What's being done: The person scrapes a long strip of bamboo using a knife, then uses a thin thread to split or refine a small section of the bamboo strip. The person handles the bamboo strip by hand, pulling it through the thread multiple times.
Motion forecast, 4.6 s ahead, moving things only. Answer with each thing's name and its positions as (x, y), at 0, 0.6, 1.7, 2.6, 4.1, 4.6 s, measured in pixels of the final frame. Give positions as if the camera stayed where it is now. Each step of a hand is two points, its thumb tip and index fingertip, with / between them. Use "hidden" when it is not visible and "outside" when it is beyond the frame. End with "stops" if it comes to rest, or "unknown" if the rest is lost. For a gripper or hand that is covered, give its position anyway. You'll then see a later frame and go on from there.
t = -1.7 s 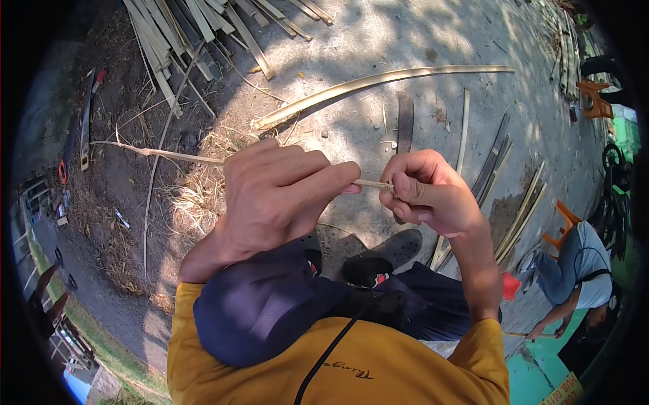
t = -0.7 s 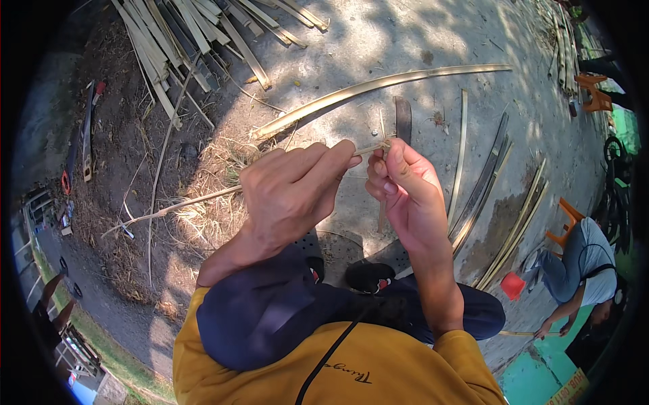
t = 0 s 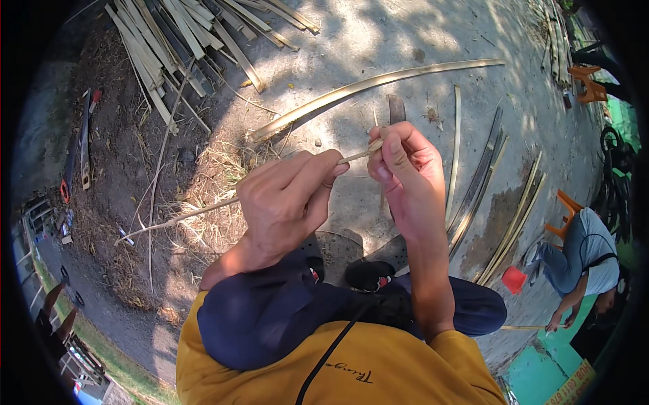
long thin bamboo strip: (233, 200) (242, 195) (243, 205) (237, 209) (182, 196) (198, 196)
short bamboo sliver: (382, 192) (373, 176) (359, 156) (402, 87) (382, 117) (382, 117)
left hand: (340, 166)/(340, 155) (341, 162)/(344, 154) (347, 160)/(342, 159) (327, 176)/(322, 176) (317, 240)/(319, 228) (324, 294)/(339, 285)
right hand: (396, 130)/(374, 129) (390, 118)/(367, 124) (393, 93)/(380, 97) (432, 51)/(426, 48) (363, 229)/(357, 225) (376, 300)/(364, 301)

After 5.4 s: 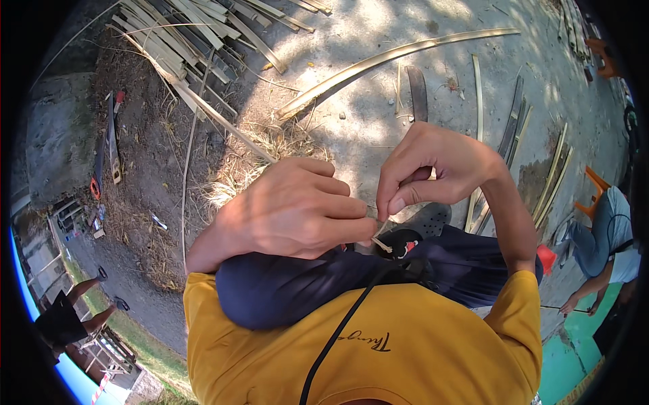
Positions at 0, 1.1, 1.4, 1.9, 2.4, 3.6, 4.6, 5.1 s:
long thin bamboo strip: (251, 145) (210, 147) (234, 174) (199, 201) (30, 213) (235, 42) (252, 104) (227, 110)
peeled bamboo layer: (381, 228) (346, 163) (336, 174) (294, 153) (45, 128) (317, 4) hidden hidden
left hand: (363, 247)/(362, 223) (316, 255)/(300, 235) (318, 304)/(320, 290) (317, 382)/(291, 316) unknown
right hand: (396, 213)/(389, 214) (309, 200)/(322, 201) (315, 187)/(321, 181) (310, 116)/(320, 119) unknown

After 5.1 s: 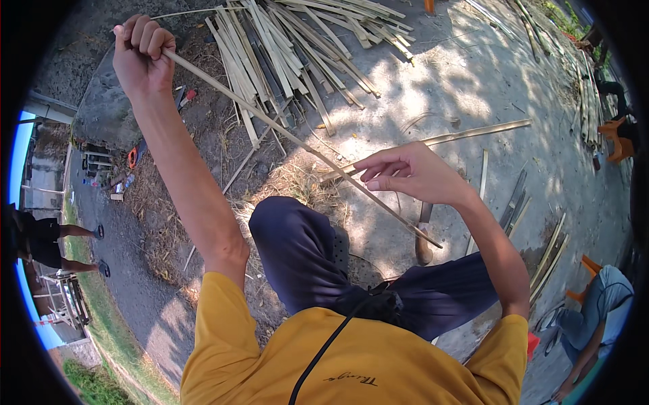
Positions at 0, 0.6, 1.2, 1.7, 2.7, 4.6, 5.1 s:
long thin bamboo strip: (299, 143) (317, 129) (327, 89) (334, 87) (319, 93) (398, 102) (366, 109)
left hand: (117, 21)/(122, 40) (110, 39)/(119, 55) (339, 75)/(344, 73) (359, 86)/(365, 71) (330, 80)/(329, 66) (391, 109)/(388, 101) (350, 123)/(346, 118)
right hand: (371, 185)/(358, 164) (385, 152)/(379, 147) (393, 126)/(404, 99) (406, 124)/(407, 109) (407, 118)/(405, 101) (388, 138)/(391, 115) (469, 122)/(468, 118)

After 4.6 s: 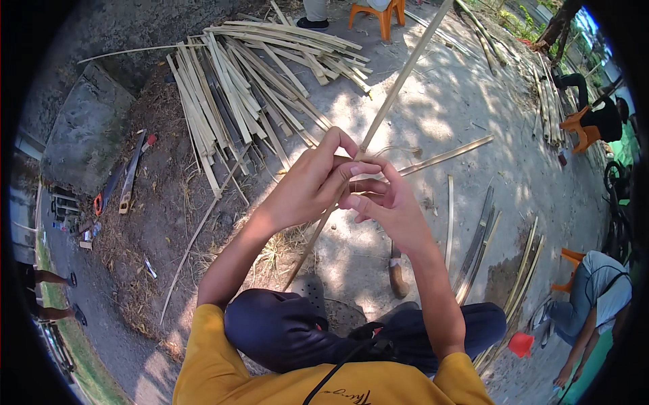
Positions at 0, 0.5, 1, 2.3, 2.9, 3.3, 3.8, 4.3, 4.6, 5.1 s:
long thin bamboo strip: (361, 152) (327, 159) (328, 202) (322, 210) (320, 227) (314, 227) (324, 235) (322, 232) (321, 221) (307, 220)
left hand: (355, 161)/(350, 152) (312, 176)/(307, 171) (291, 224)/(286, 217) (274, 236)/(274, 223) (270, 245)/(272, 238) (252, 244)/(252, 237) (248, 238)/(246, 233) (244, 234)/(242, 230) (245, 235)/(243, 229) (261, 242)/(258, 232)
right hand: (353, 192)/(354, 165) (435, 158)/(434, 155) (490, 124)/(464, 114) (439, 150)/(438, 142) (438, 171)/(434, 153) (414, 208)/(415, 180) (403, 233)/(406, 210) (392, 235)/(400, 192) (405, 213)/(417, 177) (418, 176)/(427, 162)

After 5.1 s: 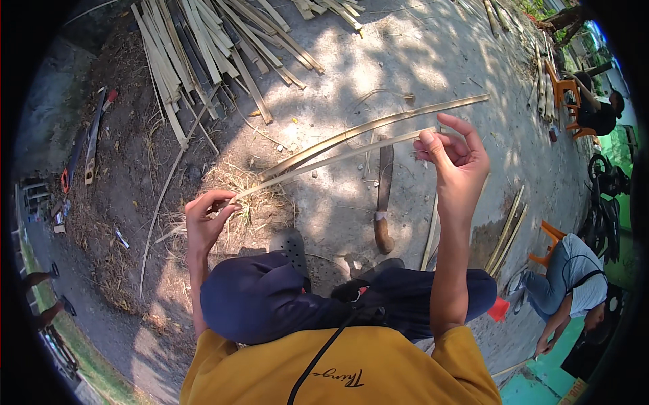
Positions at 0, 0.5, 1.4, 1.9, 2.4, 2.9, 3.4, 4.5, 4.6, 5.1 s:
long thin bamboo strip: (289, 175) (295, 205) (305, 196) (314, 198) (312, 204) (321, 204) stops
machete knife with wooden handle: (383, 196) (383, 196) (387, 193) (396, 192) (333, 210) (325, 218) (319, 217) stops
left hand: (234, 200)/(230, 189) (279, 217)/(279, 219) (295, 207)/(296, 211) (305, 206)/(309, 211) (307, 209)/(307, 214) (311, 216)/(314, 223) (309, 217)/(312, 219) (309, 214)/(310, 223) stops
right hand: (428, 130)/(438, 114) (402, 133)/(406, 119) (377, 216)/(401, 195) (388, 197)/(410, 190) (343, 225)/(360, 196) (336, 232)/(342, 204) (325, 228)/(337, 221) stops

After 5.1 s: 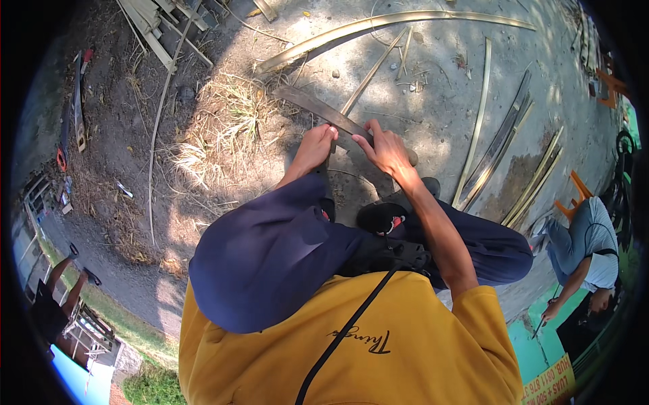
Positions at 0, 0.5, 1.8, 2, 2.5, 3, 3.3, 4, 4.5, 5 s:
long thin bamboo strip: (346, 110) (352, 105) (336, 112) (340, 114) (344, 104) (329, 121) (324, 119) (315, 135) (313, 136) (289, 152)
machete knife with wooden handle: (346, 124) (350, 118) (349, 104) (360, 101) (349, 112) (358, 105) (357, 97) (379, 81) (374, 91) (419, 67)
left hand: (332, 126)/(332, 137) (335, 121)/(334, 130) (332, 120)/(332, 133) (333, 121)/(331, 132) (332, 117)/(331, 129) (322, 130)/(322, 142) (317, 129)/(316, 142) (306, 148)/(302, 161) (300, 153)/(295, 166) (270, 174)/(271, 184)
right hand: (355, 134)/(369, 126) (358, 128)/(373, 121) (356, 119)/(374, 110) (369, 112)/(386, 104) (359, 124)/(376, 113) (370, 113)/(386, 104) (371, 107)/(388, 100) (389, 93)/(402, 89) (386, 101)/(402, 94) (425, 80)/(436, 83)

